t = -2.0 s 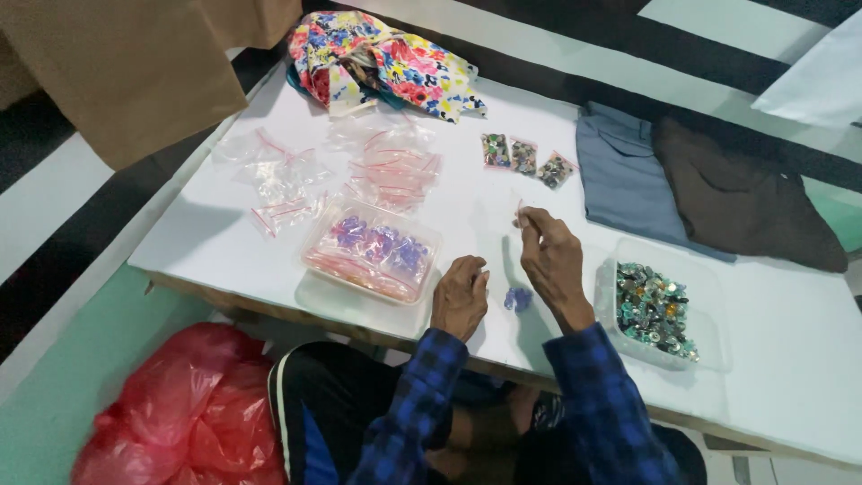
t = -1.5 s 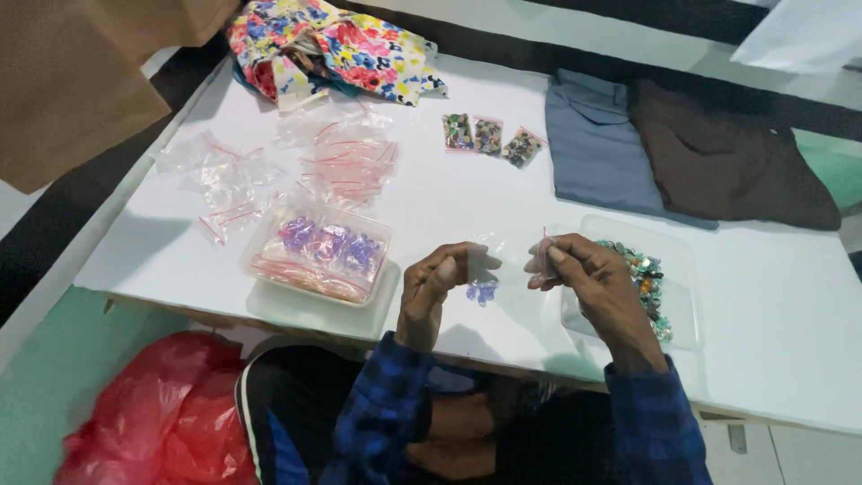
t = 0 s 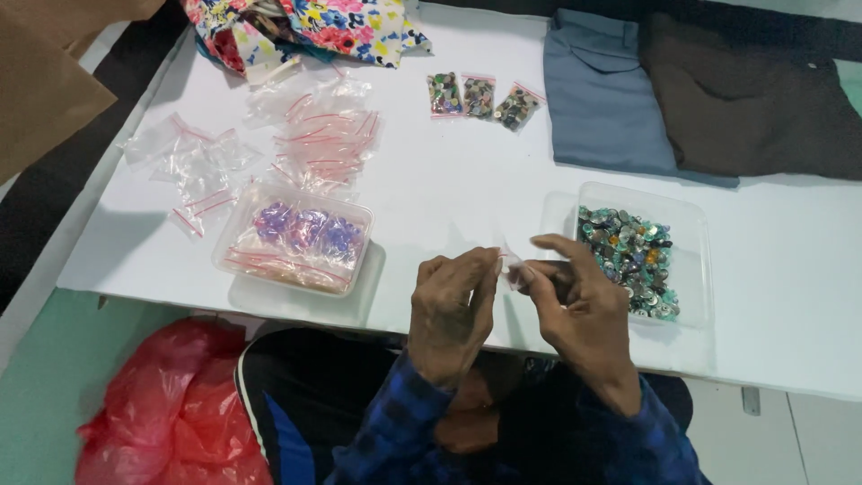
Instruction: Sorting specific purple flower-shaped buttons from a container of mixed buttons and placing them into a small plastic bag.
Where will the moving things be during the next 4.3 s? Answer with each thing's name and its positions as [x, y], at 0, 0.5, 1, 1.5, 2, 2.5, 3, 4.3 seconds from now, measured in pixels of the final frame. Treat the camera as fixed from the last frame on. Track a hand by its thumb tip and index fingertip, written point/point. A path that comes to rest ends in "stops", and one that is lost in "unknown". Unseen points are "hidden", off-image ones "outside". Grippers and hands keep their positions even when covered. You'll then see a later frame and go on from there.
small clear zip bag: [510, 267] [510, 277] [511, 268] [493, 266] [454, 243] [449, 245] [448, 244] [444, 238]
left hand: [501, 266]/[505, 256] [490, 271]/[510, 256] [501, 279]/[491, 281] [488, 276]/[486, 234] [442, 253]/[445, 230] [438, 251]/[441, 227] [439, 251]/[441, 227] [439, 243]/[436, 219]
right hand: [532, 268]/[532, 241] [538, 282]/[511, 275] [551, 282]/[523, 268] [516, 285]/[508, 250] [504, 259]/[493, 247] [498, 259]/[488, 254] [488, 256]/[479, 253] [498, 259]/[481, 252]

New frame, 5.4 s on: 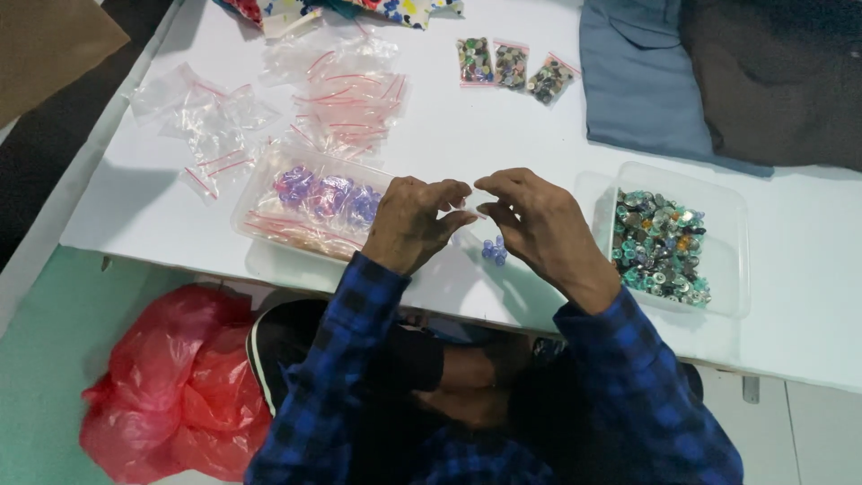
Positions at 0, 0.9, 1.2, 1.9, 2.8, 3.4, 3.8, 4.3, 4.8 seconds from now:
small clear zip bag: [463, 214] [473, 213] [472, 215] [464, 210] [464, 212] [460, 210] [471, 218] [495, 198] [484, 201]
bunch of purple flower buttons: [494, 251] [494, 251] [494, 251] [490, 251] [456, 235] [452, 232] [462, 237] [486, 228] [482, 216]
left hand: [471, 217]/[469, 193] [471, 212]/[469, 190] [471, 216]/[469, 193] [465, 212]/[459, 189] [468, 212]/[457, 190] [465, 211]/[456, 188] [476, 216]/[470, 194] [505, 200]/[481, 175] [486, 159]/[472, 169]
right hand: [488, 203]/[477, 188] [516, 248]/[506, 243] [517, 208]/[508, 199] [501, 262]/[493, 249] [500, 223]/[503, 210] [508, 227]/[503, 218] [487, 203]/[477, 193] [497, 207]/[511, 150] [498, 177]/[495, 171]

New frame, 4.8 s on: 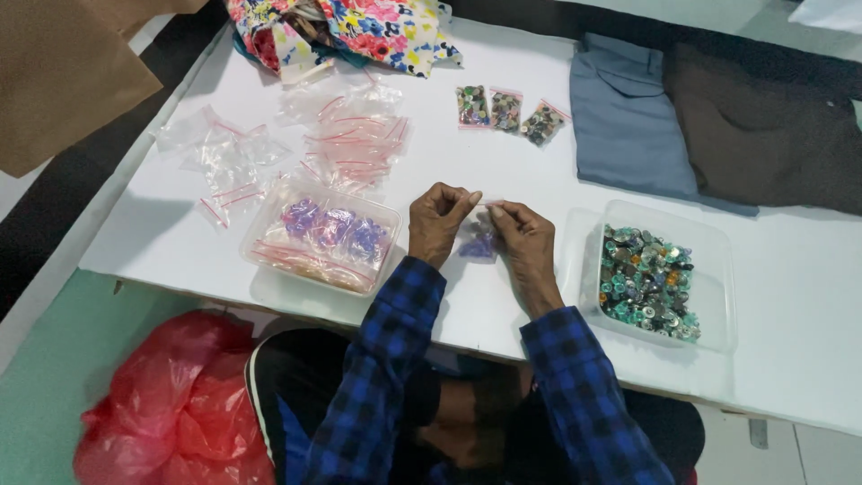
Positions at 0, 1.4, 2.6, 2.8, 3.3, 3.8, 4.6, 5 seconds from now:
small clear zip bag: [478, 232] [476, 207] [400, 215] [342, 229] [329, 231] [338, 233] [376, 245] [376, 245]
bunch of purple flower buttons: [477, 247] [485, 210] [402, 216] [338, 230] [329, 223] [336, 225] [382, 236] [382, 236]
left hand: [480, 193]/[467, 202] [452, 176]/[449, 175] [358, 243]/[324, 236] [307, 244]/[263, 234] [327, 254]/[309, 249] [326, 256]/[316, 243] [590, 298]/[597, 298] [622, 273]/[624, 279]
right hand: [491, 210]/[488, 204] [486, 215]/[498, 196] [401, 211]/[411, 188] [328, 212]/[330, 191] [332, 249]/[327, 218] [339, 257]/[334, 218] [667, 266]/[651, 255] [674, 290]/[673, 272]

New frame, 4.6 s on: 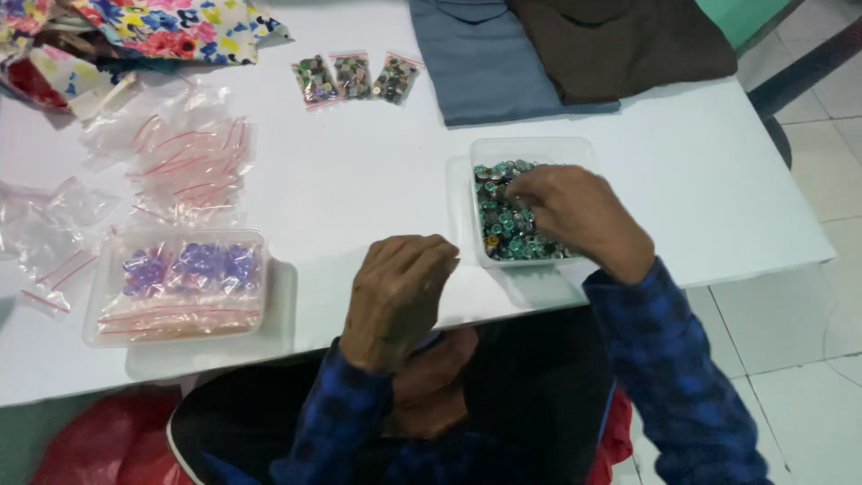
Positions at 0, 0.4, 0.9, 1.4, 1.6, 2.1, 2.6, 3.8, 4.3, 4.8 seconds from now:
left hand: [450, 257]/[455, 256] [500, 211]/[504, 216] [507, 191]/[520, 181] [498, 197]/[535, 168] [502, 187]/[529, 173] [497, 190]/[524, 174] [491, 180]/[517, 162] [516, 195]/[519, 171] [515, 187]/[513, 183] [512, 190]/[519, 169]
right hand: [524, 195]/[511, 188] [553, 210]/[548, 193] [563, 172]/[542, 168] [553, 188]/[547, 186] [558, 179]/[544, 173] [541, 207]/[524, 193] [536, 195]/[525, 194] [534, 185]/[517, 162] [550, 205]/[527, 201] [543, 183]/[531, 162]

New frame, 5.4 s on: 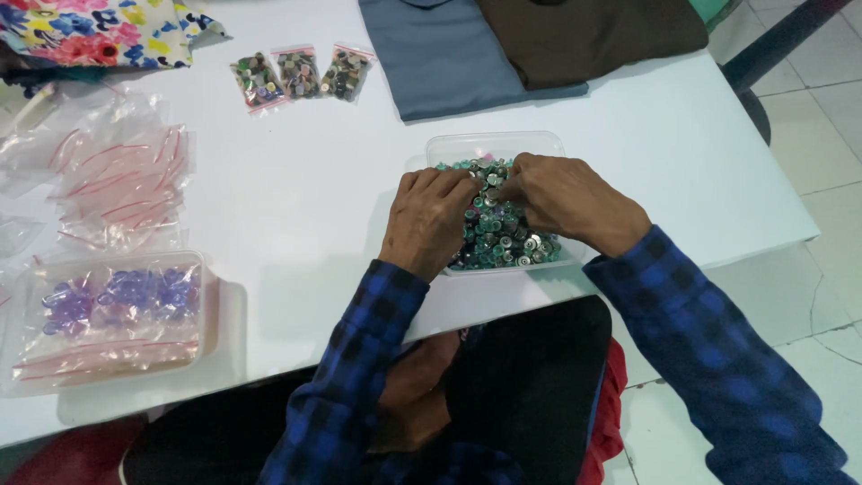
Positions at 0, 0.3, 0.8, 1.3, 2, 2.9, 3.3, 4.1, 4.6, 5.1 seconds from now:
purple flower button: hidden hidden [486, 193] [490, 182] hidden [341, 258] [335, 262] [340, 264] [339, 265] [345, 264]
left hand: [463, 195]/[477, 191] [468, 200]/[474, 199] [483, 203]/[480, 194] [481, 193]/[487, 186] [327, 261]/[316, 250] [326, 273]/[322, 258] stops
right hand: [522, 196]/[512, 194] [506, 216]/[499, 203] [486, 196]/[478, 189] [499, 190]/[486, 181] [339, 270]/[326, 267] [336, 268]/[330, 253] [338, 276]/[325, 261] [338, 275]/[324, 259] [339, 275]/[322, 262] [341, 273]/[322, 252]

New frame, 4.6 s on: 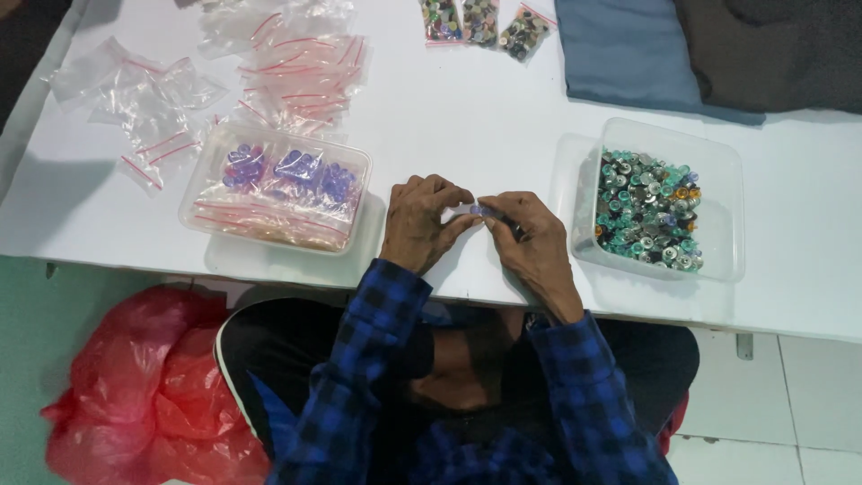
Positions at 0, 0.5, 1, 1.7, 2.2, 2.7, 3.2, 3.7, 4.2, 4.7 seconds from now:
purple flower button: [469, 210] [477, 209] [488, 209] stops
left hand: [474, 217]/[471, 202] [474, 216]/[474, 202] [499, 200]/[494, 180] [648, 198]/[651, 191] [665, 190]/[668, 184] [653, 178]/[655, 171] [659, 168]/[663, 160] [645, 153]/[643, 145] [651, 164]/[649, 153] [649, 157]/[652, 151]
right hand: [490, 217]/[480, 199] [494, 216]/[484, 190] [536, 236]/[537, 201] [679, 216]/[661, 206] [692, 179]/[671, 185] [678, 174]/[658, 176] [695, 196]/[677, 198] [644, 180]/[630, 173] [679, 176]/[659, 169] [652, 178]/[637, 170]

